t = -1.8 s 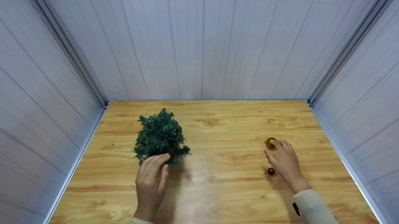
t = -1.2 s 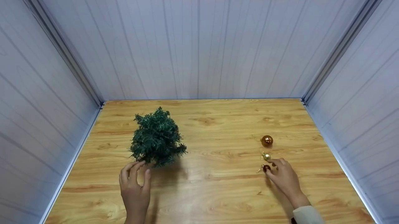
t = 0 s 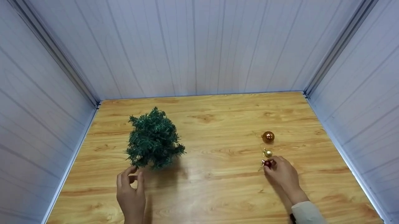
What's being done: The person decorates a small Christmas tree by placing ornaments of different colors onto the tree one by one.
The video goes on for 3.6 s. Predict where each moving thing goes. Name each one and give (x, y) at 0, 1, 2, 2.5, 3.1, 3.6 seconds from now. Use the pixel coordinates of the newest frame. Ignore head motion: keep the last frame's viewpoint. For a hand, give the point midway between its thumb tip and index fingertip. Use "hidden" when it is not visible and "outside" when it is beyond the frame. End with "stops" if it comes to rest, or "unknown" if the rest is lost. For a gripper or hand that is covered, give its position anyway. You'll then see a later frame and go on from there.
small red ball ornament: (267, 164) (258, 162) (248, 162) (243, 174) (235, 182) (235, 183)
left hand: (136, 169) (133, 165) (134, 164) (134, 164) (135, 163) (145, 166)
right hand: (264, 163) (254, 161) (245, 161) (240, 172) (232, 180) (232, 180)

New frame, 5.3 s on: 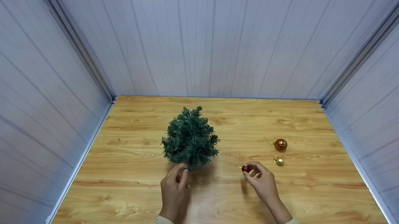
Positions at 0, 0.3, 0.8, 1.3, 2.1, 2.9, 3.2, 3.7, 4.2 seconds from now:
small green Christmas tree: (190, 138) (192, 138) (200, 138) (205, 138) stops
small red ball ornament: (246, 169) (245, 169) (246, 170) (245, 170) (244, 170) (243, 172) (242, 173) (241, 173) (239, 175)
left hand: (185, 166) (188, 166) (195, 166) (198, 165) (189, 164) (182, 158) (178, 155) (175, 150) (175, 151)
right hand: (242, 168) (242, 168) (242, 169) (242, 169) (241, 170) (240, 171) (239, 172) (237, 172) (235, 174)

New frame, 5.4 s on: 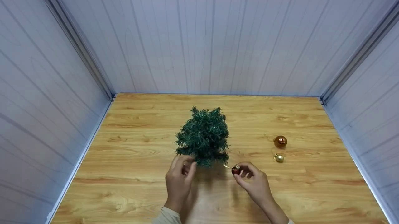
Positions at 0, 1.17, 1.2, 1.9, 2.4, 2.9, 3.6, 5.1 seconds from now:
small red ball ornament: (236, 170) (235, 169) (235, 169) (231, 169) (229, 170) (227, 169) (223, 166) (219, 165)
left hand: (192, 159) (203, 163) (202, 163) (191, 161) (186, 160) (183, 157) (185, 157) (211, 163)
right hand: (232, 170) (232, 169) (232, 169) (228, 169) (225, 169) (223, 169) (220, 166) (215, 163)

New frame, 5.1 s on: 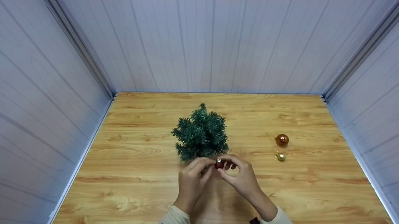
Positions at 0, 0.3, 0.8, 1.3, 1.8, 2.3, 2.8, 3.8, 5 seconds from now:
small red ball ornament: (219, 164) (218, 165) (215, 169) (215, 169) (215, 168) (215, 168) (216, 166) (217, 158) (217, 137)
left hand: (211, 163) (209, 163) (205, 161) (207, 159) (208, 158) (210, 157) (211, 153) (214, 147) (209, 126)
right hand: (216, 163) (214, 164) (212, 168) (210, 168) (210, 167) (213, 160) (213, 157) (215, 145) (216, 125)

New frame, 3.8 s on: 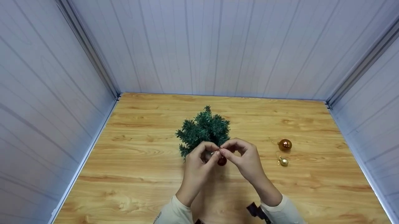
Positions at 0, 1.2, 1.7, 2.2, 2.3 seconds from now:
small red ball ornament: (221, 161) (221, 140) (220, 139) (220, 140) hidden
left hand: (218, 149) (214, 129) stops
right hand: (219, 148) (220, 128) stops

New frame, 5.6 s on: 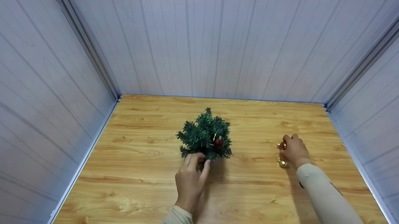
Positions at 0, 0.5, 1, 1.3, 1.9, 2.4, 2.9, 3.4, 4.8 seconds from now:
large copper-gold ball ornament: (284, 146) (285, 146) (288, 147) (287, 150) (277, 154) (271, 156) (265, 158) (262, 161) (246, 168)
left hand: (204, 157) (204, 157) (204, 157) (205, 156) (206, 156) (211, 155) (208, 156) (205, 156) (194, 154)
right hand: (280, 144) (282, 144) (284, 143) (284, 146) (274, 151) (270, 154) (264, 155) (261, 158) (242, 166)

